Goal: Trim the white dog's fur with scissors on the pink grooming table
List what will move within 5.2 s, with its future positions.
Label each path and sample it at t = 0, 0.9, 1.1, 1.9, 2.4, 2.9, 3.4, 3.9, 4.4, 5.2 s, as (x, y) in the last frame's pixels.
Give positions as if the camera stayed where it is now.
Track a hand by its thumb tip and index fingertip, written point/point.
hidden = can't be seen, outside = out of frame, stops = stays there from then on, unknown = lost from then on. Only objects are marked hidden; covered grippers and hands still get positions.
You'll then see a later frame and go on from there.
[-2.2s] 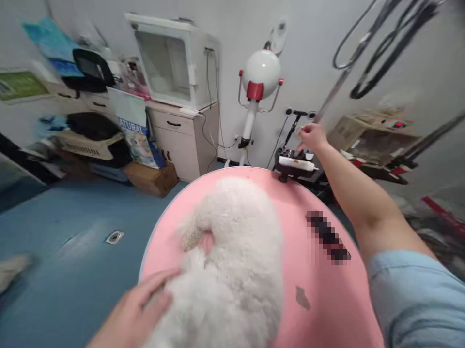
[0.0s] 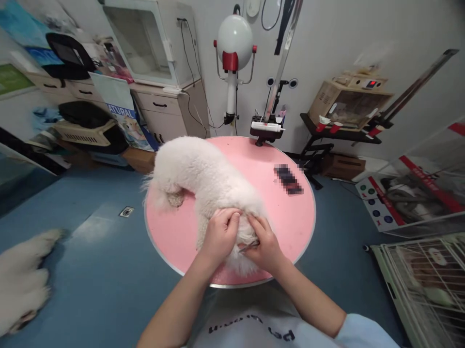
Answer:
steel ring-handled scissors (forceps): (248, 246) (242, 249) (249, 265) (248, 265) (250, 264) (252, 261) (287, 242) (260, 264) (267, 266) (275, 271)
left hand: (233, 218)/(239, 216) (220, 222)/(229, 224) (238, 223)/(246, 230) (243, 230)/(249, 229) (234, 234)/(239, 225) (237, 235)/(241, 227) (238, 237)/(243, 226) (237, 237)/(242, 224) (235, 235)/(242, 224) (247, 234)/(252, 227)
right hand: (240, 245)/(246, 215) (232, 247)/(234, 222) (238, 250)/(243, 223) (239, 255)/(245, 228) (240, 258)/(248, 227) (241, 259)/(249, 227) (289, 260)/(276, 241) (270, 269)/(248, 274) (282, 281)/(257, 276) (281, 286)/(260, 270)

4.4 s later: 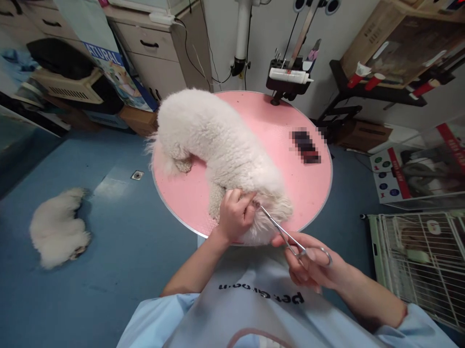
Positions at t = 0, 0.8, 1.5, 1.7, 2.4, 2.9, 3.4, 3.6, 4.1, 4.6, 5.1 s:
steel ring-handled scissors (forceps): (286, 235) (291, 239) (293, 227) (301, 231) (276, 162) (276, 164) (274, 167) (301, 216) (272, 244) (279, 240) (279, 242)
fluffy white dog with trimmed coat: (224, 151) (224, 146) (225, 146) (230, 148) (220, 157) (216, 150) (215, 155) (221, 155) stops
left hand: (250, 203)/(257, 193) (261, 203)/(266, 196) (268, 193)/(262, 200) (271, 191)/(265, 201) (248, 208)/(251, 197) (253, 214)/(247, 193) (250, 211)/(246, 205) (255, 221)/(245, 206) (255, 213)/(244, 204) (250, 206)/(244, 205) (251, 204)/(244, 204)
right hand: (303, 250)/(273, 242) (299, 254)/(274, 236) (293, 242)/(277, 224) (301, 251)/(283, 228) (262, 182)/(267, 161) (261, 184)/(263, 173) (265, 183)/(266, 170) (289, 230)/(283, 208) (277, 259)/(259, 237) (293, 247)/(268, 246) (291, 253)/(269, 239)

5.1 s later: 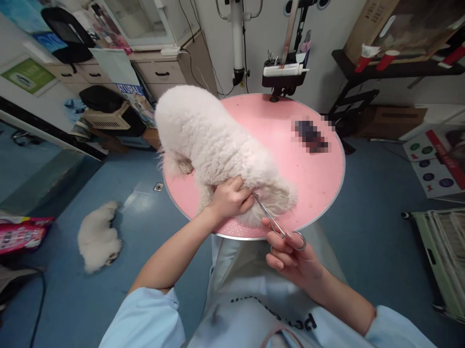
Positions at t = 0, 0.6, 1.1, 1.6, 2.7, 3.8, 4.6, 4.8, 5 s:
steel ring-handled scissors (forceps): (277, 225) (279, 225) (280, 228) (279, 216) hidden (285, 186) (282, 230) (283, 226) (292, 202)
white squeeze bottle with nozzle: (283, 71) (283, 71) (283, 71) (283, 71) hidden (280, 169) (290, 207) (294, 205) (288, 182)
fluffy white dog with trimmed coat: (218, 145) (221, 147) (221, 149) (222, 151) (224, 150) (207, 150) (209, 152) stops
left hand: (251, 194)/(245, 196) (253, 194)/(252, 192) (254, 195)/(252, 195) (259, 198)/(259, 194) (245, 186)/(246, 198) (244, 202)/(238, 181) (253, 205)/(247, 192) (253, 205)/(247, 193) (252, 205)/(246, 196)
right hand: (289, 235)/(267, 224) (290, 226)/(267, 225) (290, 232)/(270, 223) (301, 222)/(270, 221) unknown

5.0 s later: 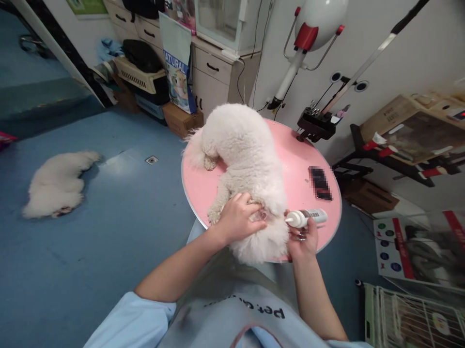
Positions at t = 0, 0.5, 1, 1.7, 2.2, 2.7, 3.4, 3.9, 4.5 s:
steel ring-handled scissors (forceps): (301, 235) (284, 239) (282, 239) (303, 245) (285, 249) (285, 250) (287, 250) (288, 250) (286, 246)
white squeeze bottle with nozzle: (307, 217) (321, 224) (321, 224) (304, 207) stops
left hand: (265, 223)/(260, 212) (266, 221)/(260, 211) (266, 220)/(261, 211) (254, 215)/(260, 212) stops
right hand: (313, 218)/(294, 217) (284, 226)/(292, 206) (285, 224)/(292, 205) (308, 269)/(293, 236) (294, 253)/(274, 255) (297, 262)/(273, 254) (299, 261)/(276, 256) (304, 263)/(280, 258) (302, 255)/(280, 254)

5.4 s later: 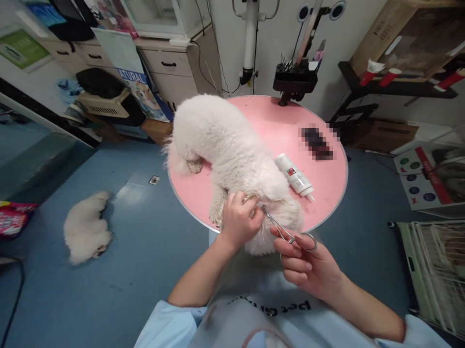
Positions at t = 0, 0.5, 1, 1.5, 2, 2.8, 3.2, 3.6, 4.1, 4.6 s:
steel ring-handled scissors (forceps): (285, 232) (290, 233) (299, 229) (295, 227) (294, 231) (296, 235) (298, 242) (289, 236) (283, 229) (279, 227)
left hand: (255, 207)/(258, 203) (260, 205)/(258, 210) (268, 200)/(263, 204) (264, 198)/(260, 201) (262, 200)/(258, 202) stops
right hand: (298, 237)/(276, 232) (303, 240)/(281, 234) (314, 235)/(290, 234) (300, 238)/(283, 233) (299, 241)/(283, 237) (309, 245)/(284, 241) (307, 256)/(285, 242) (296, 249)/(279, 237) (306, 242)/(269, 234) (310, 255)/(271, 238)

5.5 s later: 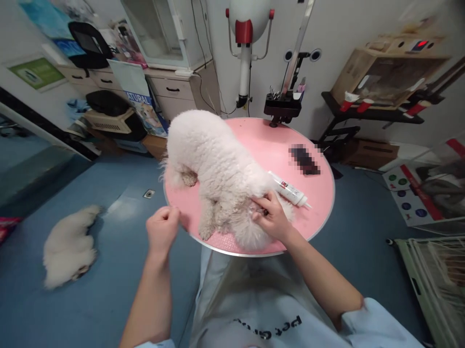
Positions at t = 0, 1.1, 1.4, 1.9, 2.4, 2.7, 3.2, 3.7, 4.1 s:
steel ring-handled scissors (forceps): (263, 210) (258, 223) (257, 225) (257, 226) (255, 226) (259, 216) (271, 201) (268, 186) (266, 192)
left hand: (179, 207)/(182, 215) (246, 215)/(248, 219) (251, 215)/(252, 214) (246, 216)/(249, 217) (242, 214)/(245, 215) (228, 201)/(231, 206) (257, 208)/(256, 198) (247, 208)/(242, 189) (249, 222)/(241, 196)
right hand: (250, 212)/(248, 198) (253, 224)/(250, 209) (252, 223)/(249, 208) (250, 223)/(248, 207) (250, 223)/(248, 207) (253, 216)/(251, 202) (257, 214)/(254, 192) (259, 187)/(251, 181) (257, 198)/(248, 193)

